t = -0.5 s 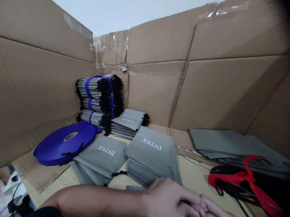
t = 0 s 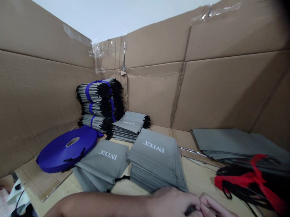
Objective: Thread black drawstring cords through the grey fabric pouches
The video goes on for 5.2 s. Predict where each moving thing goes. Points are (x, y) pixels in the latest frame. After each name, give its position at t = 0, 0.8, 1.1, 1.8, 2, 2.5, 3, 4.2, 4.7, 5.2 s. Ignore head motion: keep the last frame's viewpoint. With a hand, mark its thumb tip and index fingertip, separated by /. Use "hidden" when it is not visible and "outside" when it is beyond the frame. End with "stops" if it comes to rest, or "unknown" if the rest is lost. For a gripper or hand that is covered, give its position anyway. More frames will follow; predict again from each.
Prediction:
grey INTEX pouch with drawstring: hidden outside outside outside outside outside (200, 193) (98, 163) (97, 163) (100, 164)
short metal needle: hidden hidden hidden hidden hidden hidden hidden (195, 205) (205, 185) hidden
left hand: outside/(202, 213) outside outside (198, 216)/outside (199, 211)/outside (206, 214)/(210, 202) (160, 144)/(167, 146) (122, 187)/(122, 179) (121, 180)/(121, 170) (120, 180)/(120, 170)

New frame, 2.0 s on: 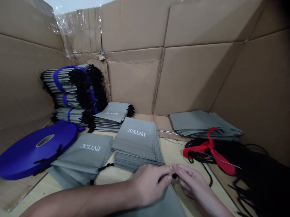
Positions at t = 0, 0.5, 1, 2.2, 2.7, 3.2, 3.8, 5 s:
grey INTEX pouch with drawstring: (164, 207) (168, 204) (170, 164) (80, 157) (79, 156) (82, 157) (80, 158) (87, 158)
short metal needle: hidden hidden hidden (168, 174) (176, 157) hidden hidden hidden
left hand: (171, 177)/(171, 182) (175, 178)/(179, 169) (139, 128)/(145, 130) (106, 173)/(107, 166) (106, 168)/(105, 158) (105, 168)/(105, 158) (105, 169)/(105, 160) (111, 182)/(111, 183)
right hand: (172, 163)/(179, 179) (180, 158)/(190, 175) unknown

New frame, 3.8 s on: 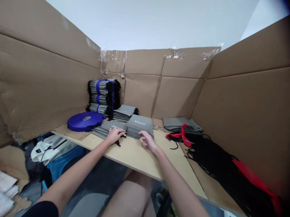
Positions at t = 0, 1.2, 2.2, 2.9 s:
grey INTEX pouch with drawstring: (112, 127) (118, 125) stops
left hand: (124, 134)/(124, 131) (129, 136)/(128, 138) (126, 136)/(128, 138) (126, 138)/(126, 141)
right hand: (140, 135)/(139, 134) (129, 132)/(131, 138) (129, 136)/(131, 138) (128, 134)/(131, 140)

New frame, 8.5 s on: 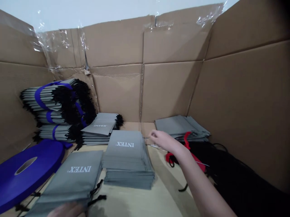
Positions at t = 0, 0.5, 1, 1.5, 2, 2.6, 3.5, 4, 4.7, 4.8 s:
black drawstring cord: (185, 188) (185, 188) (185, 188) (185, 188) (185, 188) (156, 175) (143, 192) (142, 193) (138, 193) (137, 194)
long white-tipped threading rod: (200, 163) (196, 158) (180, 139) (191, 166) (223, 168) (178, 169) (203, 188) (194, 185) (194, 192) (195, 196)
right hand: (146, 140)/(146, 143) (152, 145)/(153, 142) (139, 144)/(140, 146) (149, 164)/(145, 162) (176, 181)/(174, 176) (149, 173)/(155, 179) (150, 174)/(147, 173) (150, 178)/(145, 177) (144, 187)/(140, 187) (143, 191)/(139, 189)

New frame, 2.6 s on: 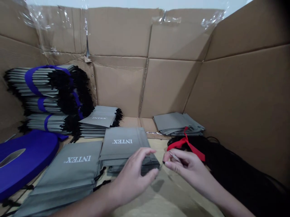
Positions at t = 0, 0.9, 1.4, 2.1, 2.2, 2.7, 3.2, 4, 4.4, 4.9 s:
black drawstring cord: (165, 163) (154, 179) (152, 180) (148, 181) (147, 182) (164, 169) (153, 189) (162, 205) stops
long white-tipped threading rod: (178, 160) (202, 175) (193, 174) (193, 180) (194, 183) (193, 178) (192, 174) (191, 174) (189, 174) (188, 174)
left hand: (155, 169)/(156, 153) (153, 158)/(149, 171) (153, 164)/(153, 172) (149, 155)/(147, 168) (150, 156)/(148, 169) (154, 170)/(149, 180) (145, 159)/(144, 147) (143, 160)/(144, 155) (143, 160)/(145, 155) (141, 155)/(146, 156)
right hand: (163, 159)/(167, 166) (163, 161)/(158, 160) (163, 164)/(157, 164) (156, 173)/(152, 174) (156, 177)/(152, 175) (155, 184)/(147, 176) (165, 158)/(159, 157) (160, 159)/(154, 159) (160, 160)/(153, 159) (158, 160)/(152, 160)

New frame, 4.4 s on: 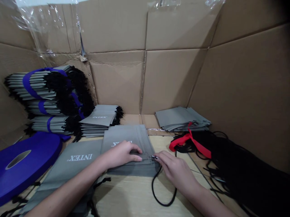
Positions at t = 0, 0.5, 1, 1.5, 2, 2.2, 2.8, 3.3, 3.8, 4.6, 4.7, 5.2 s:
grey INTEX pouch: (123, 137) (123, 139) (124, 140) (135, 141) (135, 143) (133, 142) (129, 137) (126, 135) (130, 142) (134, 137) (136, 138) (139, 145)
black drawstring cord: (163, 205) (163, 205) (163, 205) (164, 203) (163, 206) (163, 207) (158, 195) (158, 177) (161, 170) (166, 164) (167, 167) (174, 167)
long white-tipped threading rod: (194, 171) (193, 171) (193, 172) (204, 176) (201, 177) (200, 175) (185, 161) (160, 151) (157, 157) (165, 144) (167, 144) (168, 145)
left hand: (142, 158)/(144, 154) (140, 153)/(146, 154) (142, 156)/(142, 163) (149, 159)/(152, 161) (150, 163)/(155, 162) (146, 159)/(151, 158) (143, 151)/(149, 152) (140, 149)/(145, 150) (141, 152)/(147, 156) (120, 132)/(118, 132) (122, 133)/(120, 134) (128, 139)/(125, 140)
right hand: (160, 158)/(153, 158) (158, 158)/(153, 158) (158, 159)/(152, 158) (160, 160)/(154, 157) (155, 166)/(155, 161) (161, 161)/(161, 167) (166, 157)/(166, 163) (172, 153)/(170, 159) (176, 157)/(165, 159) (187, 147)/(171, 144) (188, 147)/(173, 146) (177, 145)/(169, 148)

